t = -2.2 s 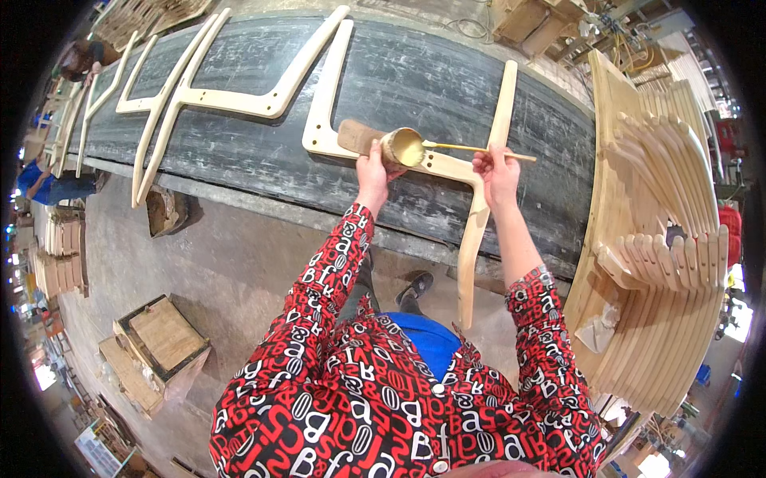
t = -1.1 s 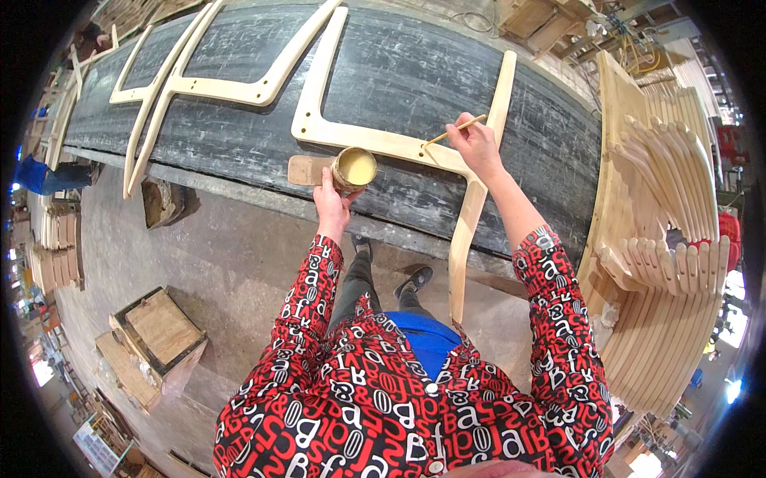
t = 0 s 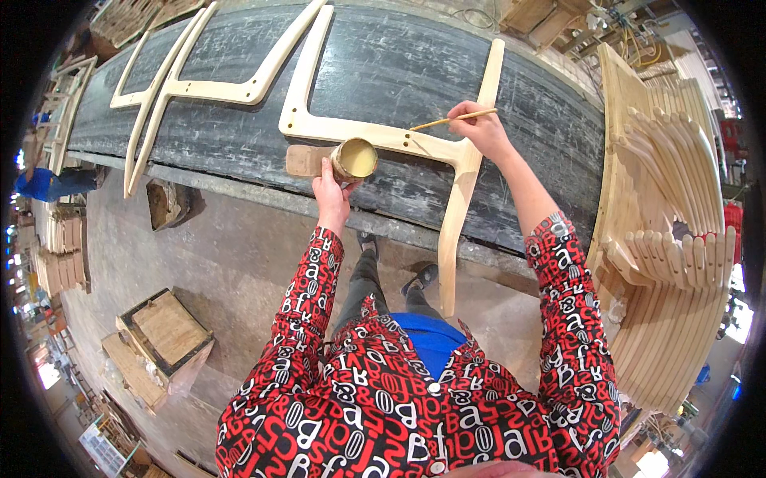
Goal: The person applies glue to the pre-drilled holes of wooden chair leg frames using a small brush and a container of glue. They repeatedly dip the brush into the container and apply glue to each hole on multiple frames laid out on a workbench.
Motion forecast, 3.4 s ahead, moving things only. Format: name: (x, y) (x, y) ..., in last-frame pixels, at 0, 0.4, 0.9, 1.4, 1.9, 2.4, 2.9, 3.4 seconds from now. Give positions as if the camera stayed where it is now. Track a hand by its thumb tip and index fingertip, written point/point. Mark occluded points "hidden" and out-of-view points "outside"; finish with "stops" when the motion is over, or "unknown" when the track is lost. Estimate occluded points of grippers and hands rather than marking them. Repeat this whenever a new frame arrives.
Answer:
glue cup with flat wooden piece: (352, 160) (387, 142) (438, 134) (467, 125) (425, 139) (402, 157) (400, 167) (390, 171)
thin glue brush: (454, 118) (469, 138) (503, 146) (515, 149) (517, 136) (491, 132) (503, 124) (509, 126)
left hand: (325, 158)/(340, 156) (360, 134)/(369, 135) (411, 122)/(425, 127) (446, 110)/(456, 116) (400, 133)/(413, 134) (374, 156)/(386, 151) (372, 167)/(385, 161) (363, 173)/(374, 167)
right hand: (452, 120)/(452, 120) (477, 130)/(474, 134) (518, 143)/(514, 144) (530, 145)/(522, 154) (515, 128)/(519, 139) (485, 129)/(491, 132) (493, 120)/(501, 125) (511, 128)/(509, 130)

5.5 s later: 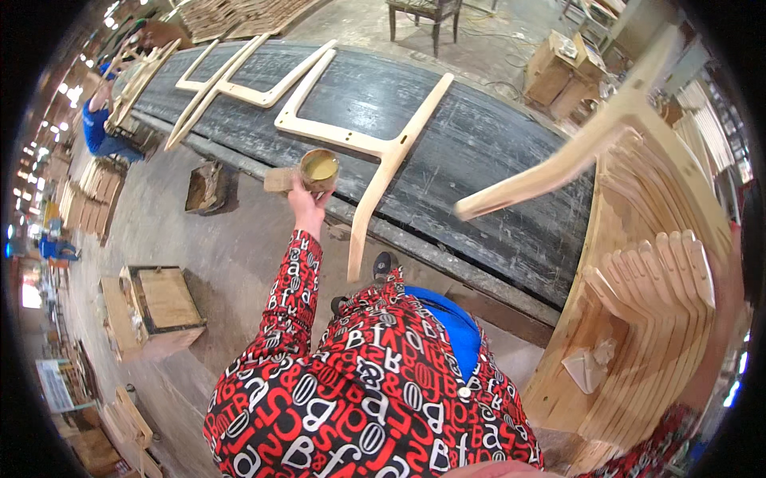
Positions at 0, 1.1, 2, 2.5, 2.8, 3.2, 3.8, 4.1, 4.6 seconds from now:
glue cup with flat wooden piece: (316, 170) (383, 158) (402, 149) (413, 131) (416, 133) (389, 148) (379, 151) (381, 153) (379, 158)
thin glue brush: hidden (486, 126) (457, 139) (464, 146) (468, 136) (467, 128) (443, 125) stops
left hand: (294, 171)/(309, 167) (357, 147)/(369, 152) (378, 139)/(392, 147) (389, 123)/(403, 127) (395, 124)/(408, 131) (366, 143)/(380, 146) (354, 146)/(368, 148) (358, 148)/(372, 151) (356, 152)/(367, 155)

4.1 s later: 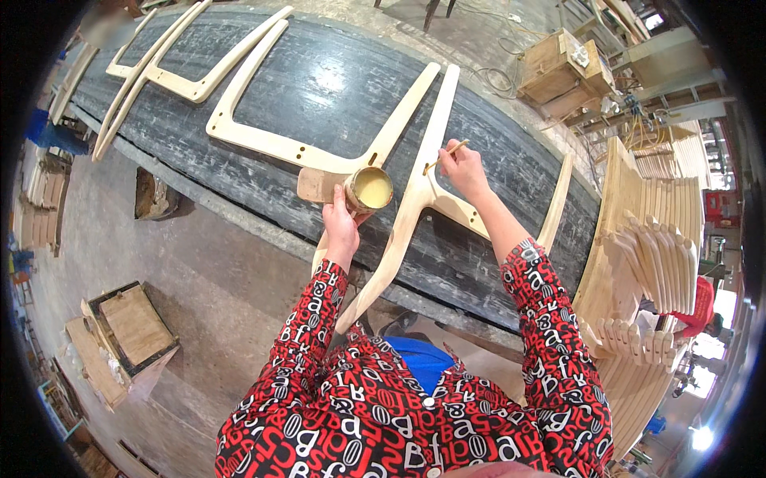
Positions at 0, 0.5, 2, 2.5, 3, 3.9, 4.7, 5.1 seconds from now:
glue cup with flat wooden piece: (366, 189) (364, 196) (420, 188) (380, 207) (378, 207) (379, 213) (460, 217) (485, 219)
thin glue brush: (448, 153) (444, 158) (500, 204) (474, 203) (475, 194) (466, 196) (514, 231) (534, 246)
left hand: (338, 185)/(354, 184) (336, 191)/(348, 188) (396, 181)/(407, 181) (353, 204)/(366, 200) (350, 205)/(364, 200) (352, 209)/(367, 206) (443, 206)/(449, 206) (469, 209)/(477, 210)
right hand: (439, 151)/(446, 156) (446, 162)/(442, 162) (511, 199)/(507, 207) (469, 199)/(476, 204) (470, 190)/(478, 195) (462, 198)/(467, 195) (529, 228)/(524, 230) (545, 247)/(541, 247)

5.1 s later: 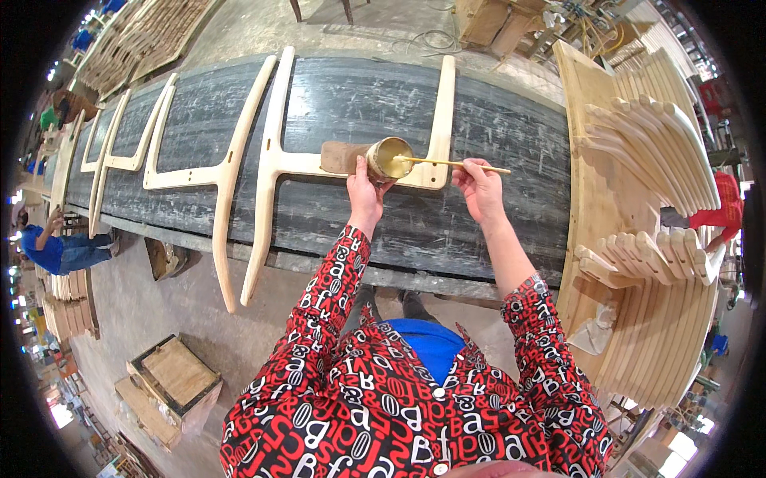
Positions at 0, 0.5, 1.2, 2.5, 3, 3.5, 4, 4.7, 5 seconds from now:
glue cup with flat wooden piece: (387, 159) (397, 170) (358, 198) (345, 200) (342, 204) (342, 205) (321, 222) (323, 264) (338, 240)
thin glue brush: (455, 164) (483, 160) (453, 160) (440, 158) (444, 165) (456, 171) (586, 136) (620, 158) (633, 167)
left hand: (359, 156)/(376, 154) (372, 166)/(387, 164) (332, 200)/(344, 194) (320, 203)/(331, 196) (315, 208)/(327, 202) (315, 208)/(329, 199) (301, 227)/(313, 216) (305, 271)/(314, 256) (318, 246)/(328, 233)
right hand: (468, 159)/(465, 162) (485, 150)/(486, 161) (447, 158)/(457, 161) (439, 161)/(442, 159) (451, 169)/(449, 168) (462, 162)/(461, 170) (605, 123)/(601, 116) (673, 124)/(667, 126) (676, 154)/(672, 152)

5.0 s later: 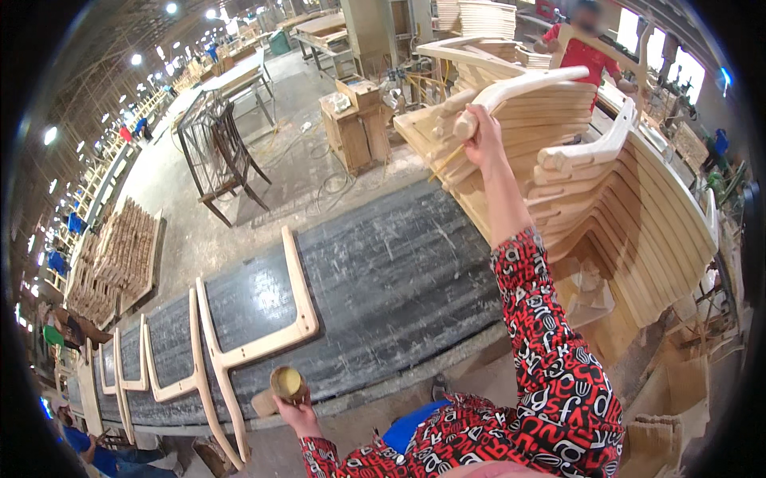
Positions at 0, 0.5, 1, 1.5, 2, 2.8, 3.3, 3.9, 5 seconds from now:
glue cup with flat wooden piece: (286, 385) (285, 393) (305, 383) (330, 356) (333, 344) (314, 327) (304, 354) (294, 381) (293, 387)
thin glue brush: (448, 161) (534, 321) (496, 293) (468, 273) (351, 310) (352, 306) (331, 305) (318, 313) (314, 315)
wooden chair side frame: (497, 72) (396, 199) (402, 278) (394, 305) stops
left hand: (270, 394)/(278, 382) (269, 403)/(279, 390) (288, 391)/(299, 381) (310, 367)/(322, 357) (311, 350)/(323, 345) (294, 334)/(306, 326) (286, 364)/(296, 354) (279, 394)/(287, 383) (277, 399)/(285, 389)
right hand: (470, 102)/(468, 106) (543, 302)/(511, 282) (527, 353)/(515, 343) (468, 259)/(467, 270) (345, 311)/(349, 314) (356, 293)/(359, 301) (325, 302)/(333, 304) (313, 313)/(322, 310) (315, 315)/(313, 315)

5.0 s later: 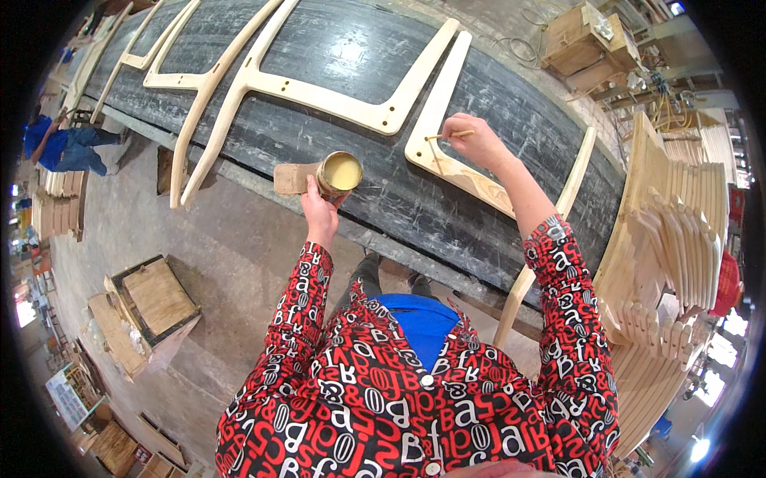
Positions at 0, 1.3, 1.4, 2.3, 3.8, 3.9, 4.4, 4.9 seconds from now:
glue cup with flat wooden piece: (337, 174) (480, 172) (491, 176) (446, 180) (462, 186) (466, 188) (509, 208) (532, 204)
thin glue brush: (450, 135) (535, 204) (532, 208) (532, 209) (540, 210) (546, 212) (555, 225) (563, 231)
left hand: (308, 175)/(324, 168) (461, 157)/(470, 160) (474, 160)/(481, 164) (424, 170)/(434, 169) (442, 174)/(451, 176) (449, 176)/(456, 178) (495, 198)/(498, 196) (518, 193)/(522, 195)
right hand: (452, 137)/(449, 134) (547, 205)/(545, 206) (545, 206)/(540, 212) (530, 205)/(534, 210) (540, 212)/(540, 211) (546, 210)/(545, 211) (568, 222)/(563, 225) (575, 230)/(569, 234)

